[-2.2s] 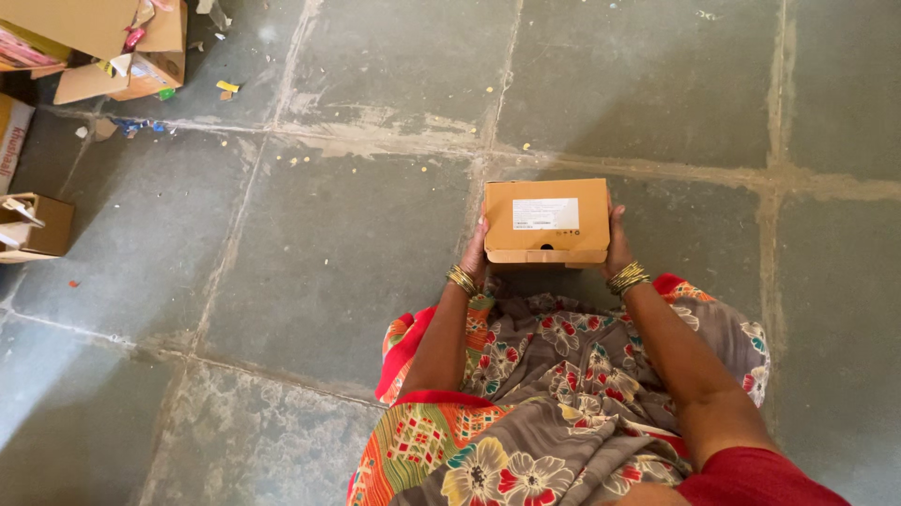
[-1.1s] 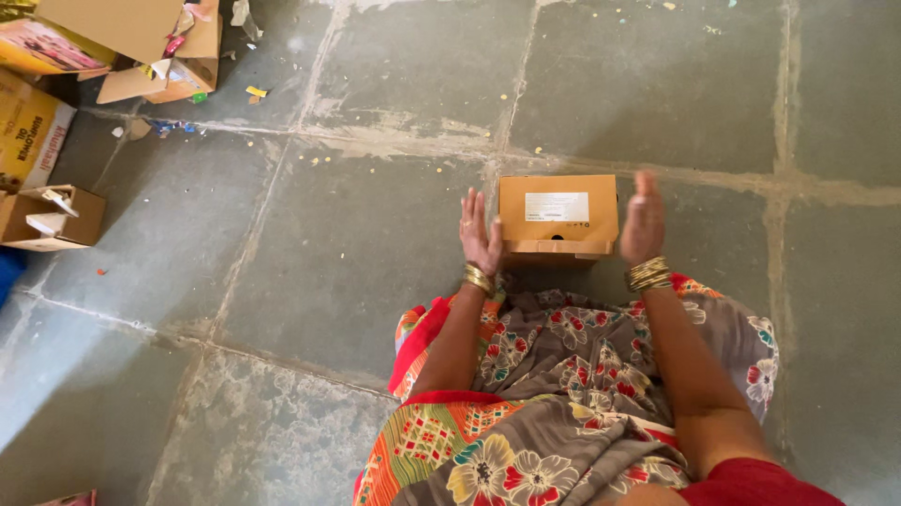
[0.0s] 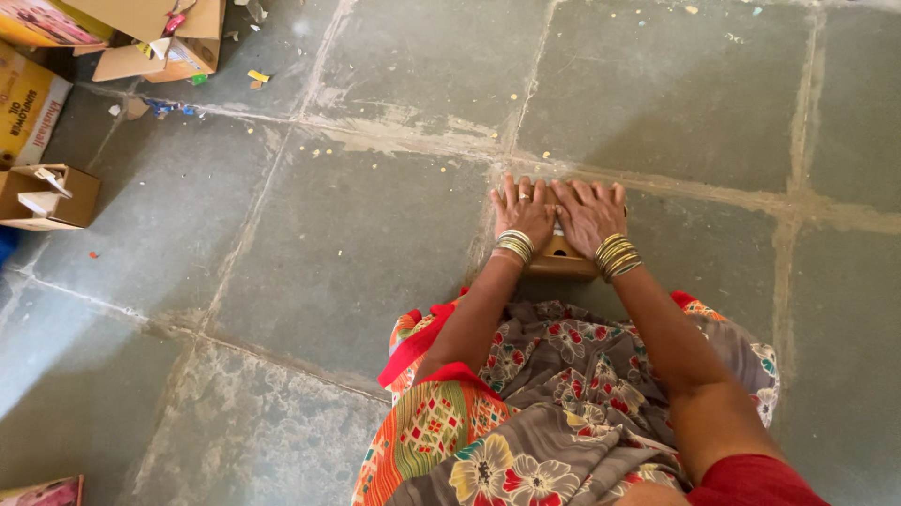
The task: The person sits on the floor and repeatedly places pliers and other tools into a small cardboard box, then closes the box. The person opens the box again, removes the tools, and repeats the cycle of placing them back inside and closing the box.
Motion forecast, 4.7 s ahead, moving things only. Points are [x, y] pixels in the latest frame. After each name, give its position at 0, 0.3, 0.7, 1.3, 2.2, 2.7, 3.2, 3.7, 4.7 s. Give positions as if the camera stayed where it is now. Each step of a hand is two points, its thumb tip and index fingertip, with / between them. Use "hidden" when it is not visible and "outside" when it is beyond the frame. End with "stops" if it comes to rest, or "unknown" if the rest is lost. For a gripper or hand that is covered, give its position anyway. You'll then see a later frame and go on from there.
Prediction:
small brown cardboard box with white label: [558, 239] [561, 235] [561, 232] [563, 231] [561, 232] [559, 228] [560, 227] [563, 226] [558, 219]
left hand: [552, 209]/[538, 180] [551, 196]/[536, 187] [541, 187]/[524, 191] [529, 181]/[510, 189] [523, 180]/[512, 191] [511, 194]/[512, 188] [508, 193]/[526, 194] [500, 195]/[525, 197] [498, 239]/[508, 245]
right hand: [560, 208]/[557, 181] [559, 194]/[561, 188] [559, 185]/[579, 201] [589, 180]/[581, 190] [619, 193]/[624, 178] [628, 191]/[634, 179] [633, 195]/[612, 186] [630, 214]/[600, 214] [599, 242]/[595, 244]

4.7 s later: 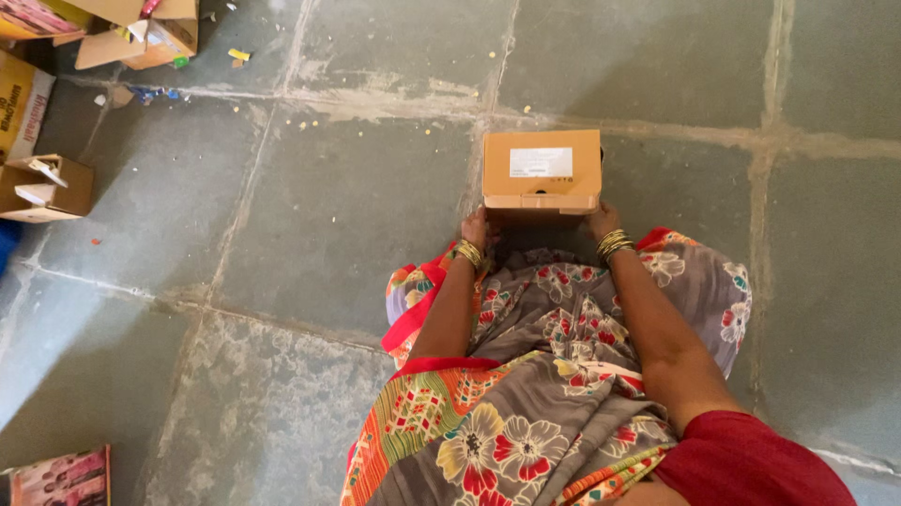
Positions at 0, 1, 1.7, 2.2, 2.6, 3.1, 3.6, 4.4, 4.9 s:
left hand: [483, 199]/[493, 206] [493, 204]/[492, 189] [499, 201]/[491, 187] [510, 203]/[478, 167] [539, 221]/[534, 191] [544, 224]/[531, 198] [513, 195]/[477, 170] [513, 195]/[492, 179] [517, 198]/[490, 179]
right hand: [585, 196]/[581, 198] [576, 206]/[577, 190] [575, 202]/[575, 189] [616, 104]/[628, 104] [578, 173]/[590, 126] [579, 174]/[589, 124] [579, 166]/[583, 136] [585, 162]/[585, 156] [556, 201]/[560, 183]

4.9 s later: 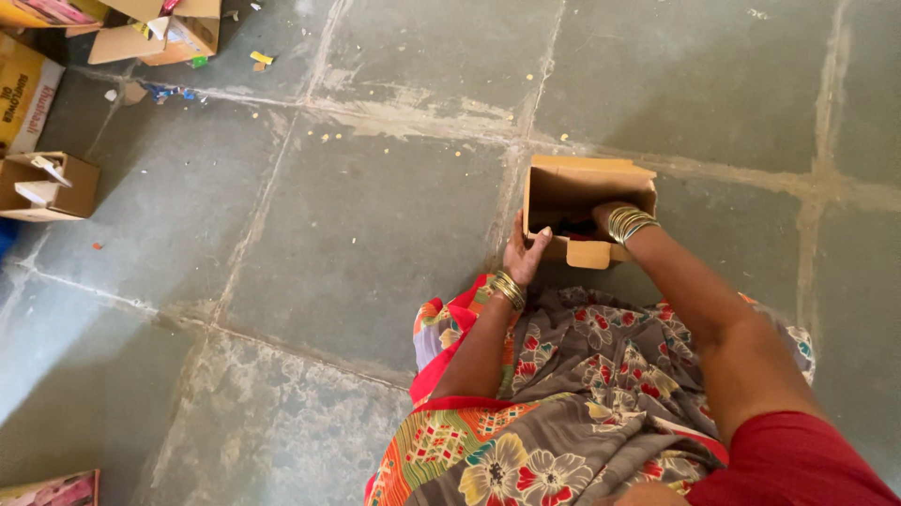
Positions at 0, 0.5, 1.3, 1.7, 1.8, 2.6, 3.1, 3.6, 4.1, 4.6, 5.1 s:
red-handled pliers: [574, 226] [577, 229] [672, 169] [714, 208] [709, 211] [705, 218] stops
small screwdriver: hidden hidden [587, 224] [587, 224] [587, 224] [587, 224] [587, 224] [599, 223] [611, 221] [624, 220] [675, 223]
left hand: [548, 232]/[520, 210] [547, 230]/[520, 209] [546, 225]/[519, 207] [541, 227]/[517, 209] [539, 228]/[518, 211] [537, 245]/[511, 216] [533, 252]/[519, 222] [535, 246]/[521, 217] [536, 235]/[526, 218] [527, 230]/[533, 225] [516, 227]/[517, 219]
right hand: [584, 234]/[588, 215] [573, 240]/[588, 227] [698, 200]/[700, 186] [715, 219]/[712, 223] [709, 224]/[707, 224] [718, 195]/[720, 191] [598, 229]/[585, 235] [573, 229]/[573, 223] [562, 243]/[562, 236] [627, 226]/[622, 218] [663, 235]/[669, 238]

